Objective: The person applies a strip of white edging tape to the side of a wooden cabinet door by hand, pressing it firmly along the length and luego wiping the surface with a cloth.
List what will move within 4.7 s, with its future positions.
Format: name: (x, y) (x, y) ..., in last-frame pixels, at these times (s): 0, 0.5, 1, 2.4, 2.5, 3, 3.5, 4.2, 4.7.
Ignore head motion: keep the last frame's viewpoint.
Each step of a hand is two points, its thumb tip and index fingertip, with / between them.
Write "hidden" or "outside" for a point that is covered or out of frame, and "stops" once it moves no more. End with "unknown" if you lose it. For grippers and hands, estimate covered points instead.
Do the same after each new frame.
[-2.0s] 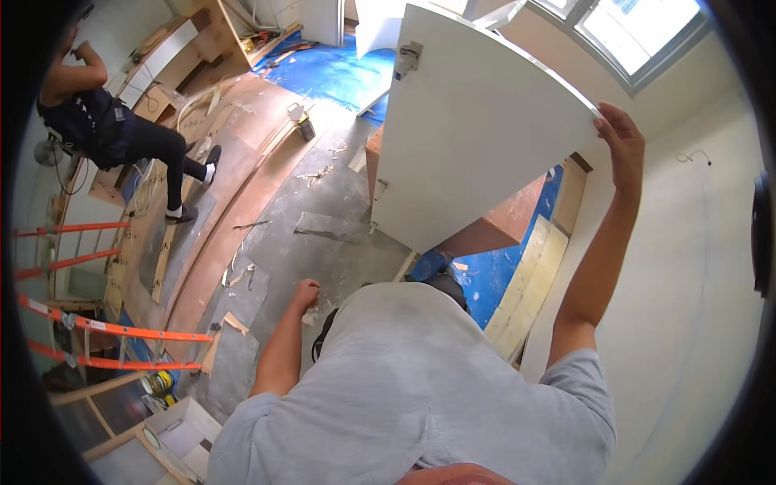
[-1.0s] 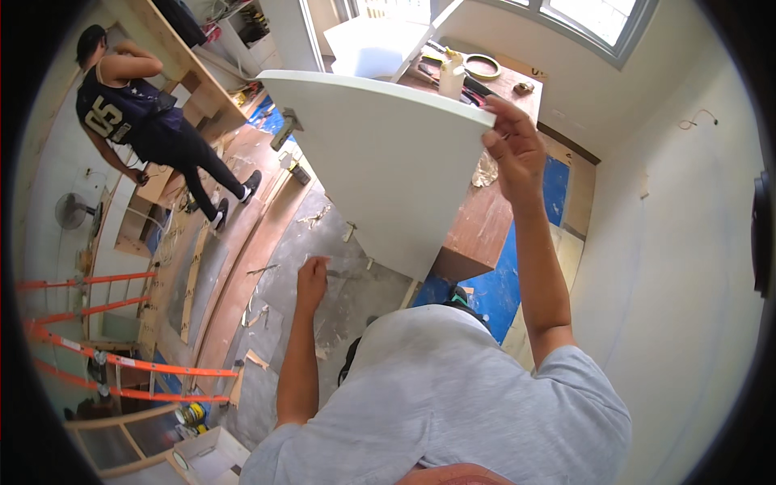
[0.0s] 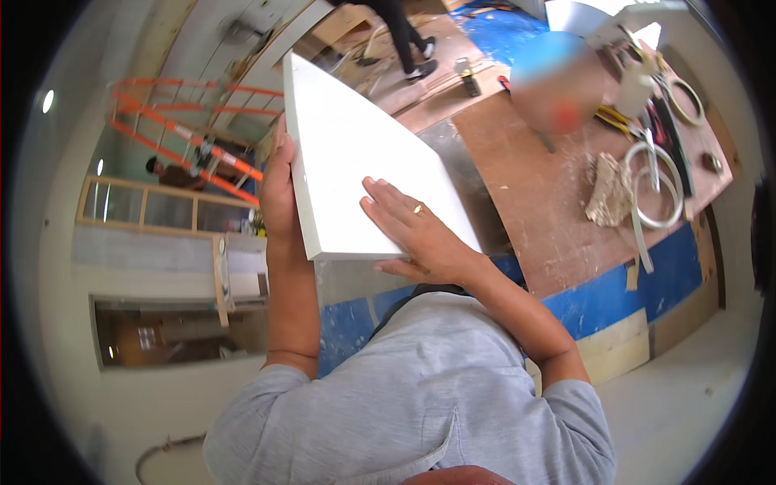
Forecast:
white cabinet door with hinges: (364, 170) (328, 200) (323, 206) (407, 146) (415, 147) (411, 146) (417, 151) stops
left hand: (288, 134)/(306, 105) (251, 191)/(264, 161) (243, 205)/(250, 180) (424, 74)/(440, 46) (446, 68)/(467, 44) (460, 69)/(471, 50) (483, 89)/(506, 66) (487, 85)/(501, 73) (491, 87)/(511, 71)
right hand: (382, 268)/(363, 199) (380, 296)/(357, 226) (387, 296)/(363, 231) (485, 140)/(504, 113) (502, 137)/(526, 112) (502, 135)/(537, 112) (503, 128)/(545, 106) (511, 128)/(536, 113) (525, 145)/(550, 123)

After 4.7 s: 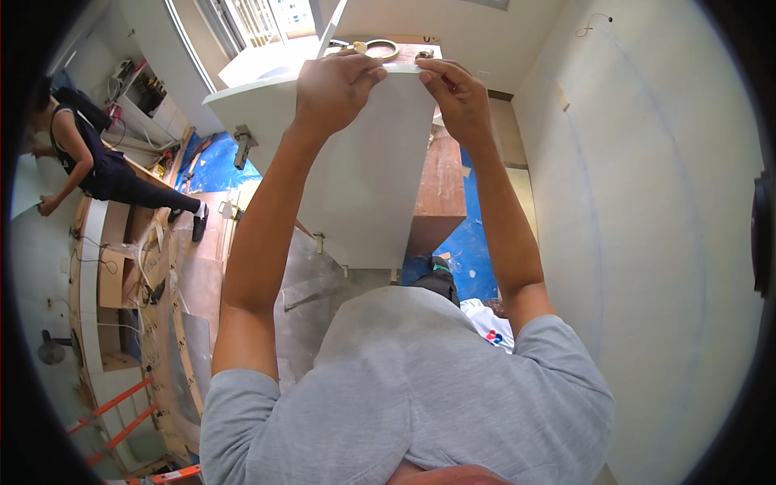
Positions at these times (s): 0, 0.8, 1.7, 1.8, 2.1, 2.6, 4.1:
white cabinet door with hinges: (352, 164) (354, 162) (329, 174) (326, 170) (324, 172) (320, 172) (346, 172)
left hand: (379, 73)/(376, 64) (380, 72)/(371, 60) (311, 79)/(308, 74) (295, 81)/(294, 76) (285, 91)/(283, 80) (292, 94)/(290, 82) (348, 92)/(356, 73)
right hand: (422, 76)/(419, 62) (413, 66)/(414, 75) (395, 71)/(407, 57) (392, 71)/(406, 53) (322, 98)/(332, 69) (324, 95)/(330, 81) (393, 92)/(395, 69)

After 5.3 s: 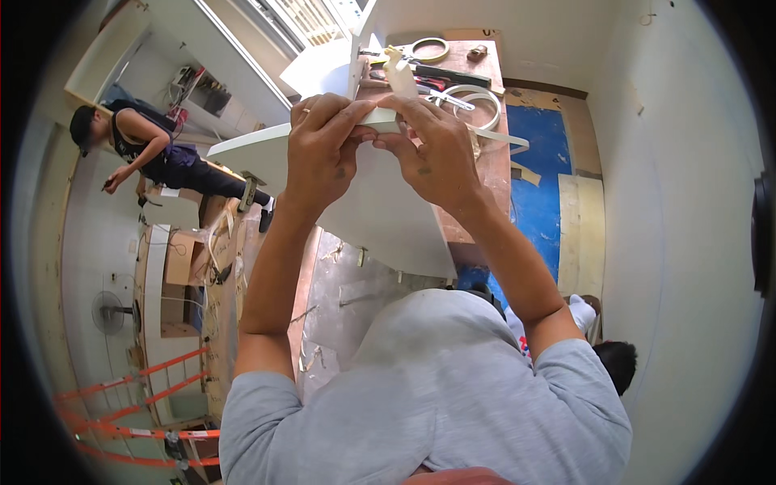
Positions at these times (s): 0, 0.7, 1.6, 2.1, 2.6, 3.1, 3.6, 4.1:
white cabinet door with hinges: (370, 194) (369, 195) (267, 291) (233, 330) (219, 322) (239, 341) (239, 349) (229, 355)
left hand: (360, 129)/(370, 103) (364, 152)/(358, 124) (237, 287)/(241, 249) (176, 284)/(182, 250) (177, 356)/(173, 322) (205, 418)/(199, 399) (188, 401)/(185, 393) (190, 397)/(189, 388)
right hand: (382, 140)/(384, 104) (378, 166)/(375, 122) (278, 313)/(254, 264) (230, 334)/(200, 287) (191, 270)/(176, 257) (177, 305)/(176, 296) (189, 380)/(189, 368) (188, 378)/(187, 365)

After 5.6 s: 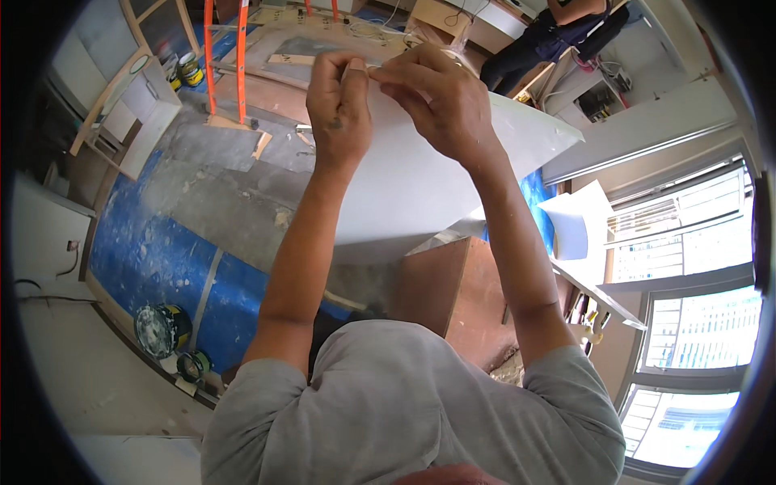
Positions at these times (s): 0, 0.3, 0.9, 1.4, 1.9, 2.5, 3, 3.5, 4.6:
white cabinet door with hinges: (418, 176) (429, 172) (441, 186) (439, 183) (433, 183) (471, 197) (464, 194) (482, 199) (494, 194)
left hand: (356, 62)/(364, 64) (369, 65)/(373, 66) (404, 90)/(399, 87) (406, 96)/(396, 90) (406, 102)/(399, 97) (430, 105)/(432, 89) (430, 112)/(438, 105) (500, 125)/(500, 109) (500, 126)/(497, 120)
right hand: (393, 99)/(384, 77) (437, 88)/(434, 83) (454, 88)/(462, 52) (449, 101)/(454, 98) (449, 109)/(461, 116) (493, 112)/(485, 88) (507, 133)/(510, 137) (512, 122)/(502, 99) (543, 149)/(535, 121)

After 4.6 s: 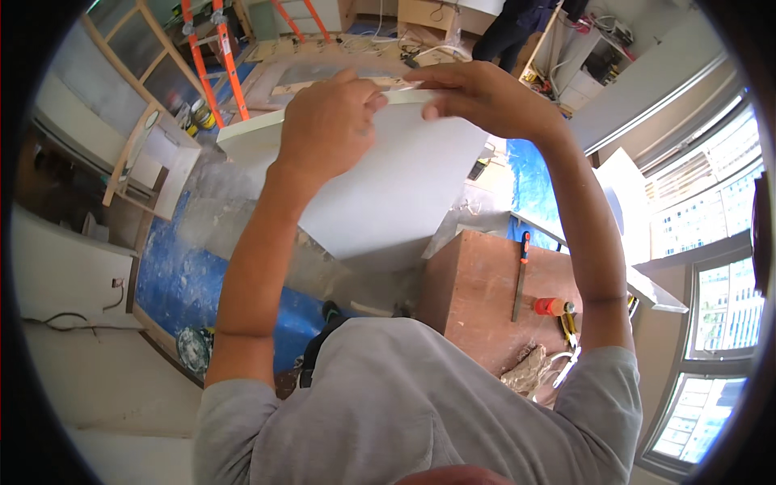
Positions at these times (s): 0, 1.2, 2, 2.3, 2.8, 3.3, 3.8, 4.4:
white cabinet door with hinges: (386, 176) (412, 185) (409, 189) (412, 192) (415, 186) (411, 189) (405, 193) (405, 200)
left hand: (369, 104)/(369, 99) (429, 87)/(435, 82) (423, 91)/(437, 82) (426, 95)/(436, 87) (430, 96)/(433, 87) (428, 96)/(431, 91) (460, 92)/(446, 95) (474, 98)/(450, 94)
right hand: (427, 109)/(417, 82) (471, 86)/(457, 100) (455, 90)/(455, 82) (459, 95)/(458, 89) (484, 96)/(458, 96) (467, 81)/(447, 107) (489, 95)/(456, 90) (482, 85)/(451, 96)

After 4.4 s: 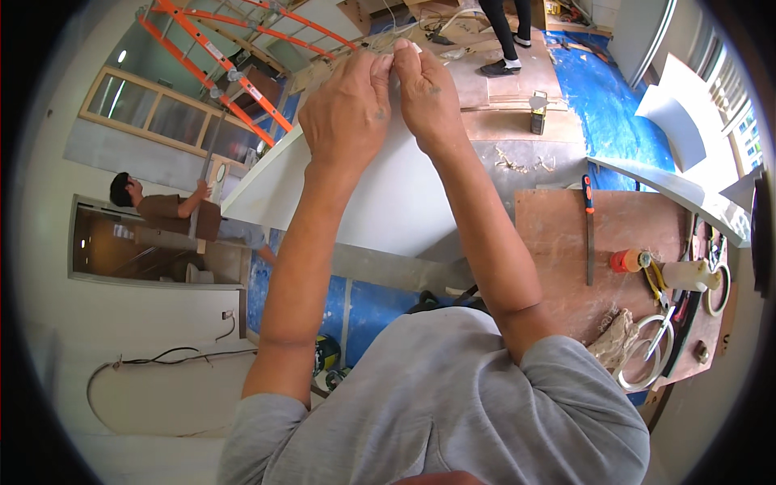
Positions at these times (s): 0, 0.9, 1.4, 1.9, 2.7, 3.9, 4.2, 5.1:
white cabinet door with hinges: (376, 182) (366, 176) (366, 171) (362, 178) (355, 184) (346, 199) (341, 195) (330, 180)
left hand: (387, 58)/(375, 66) (366, 64)/(369, 76) (340, 98)/(330, 85) (338, 95)/(337, 89) (303, 125)/(306, 109) (283, 150)/(280, 140) (282, 146)/(281, 137) (290, 133)/(282, 135)
right hand: (398, 39)/(393, 64) (378, 51)/(389, 66) (382, 41)/(384, 60) (348, 81)/(351, 71) (347, 80)/(354, 75) (293, 129)/(310, 120) (290, 129)/(311, 123) (318, 106)/(309, 97)

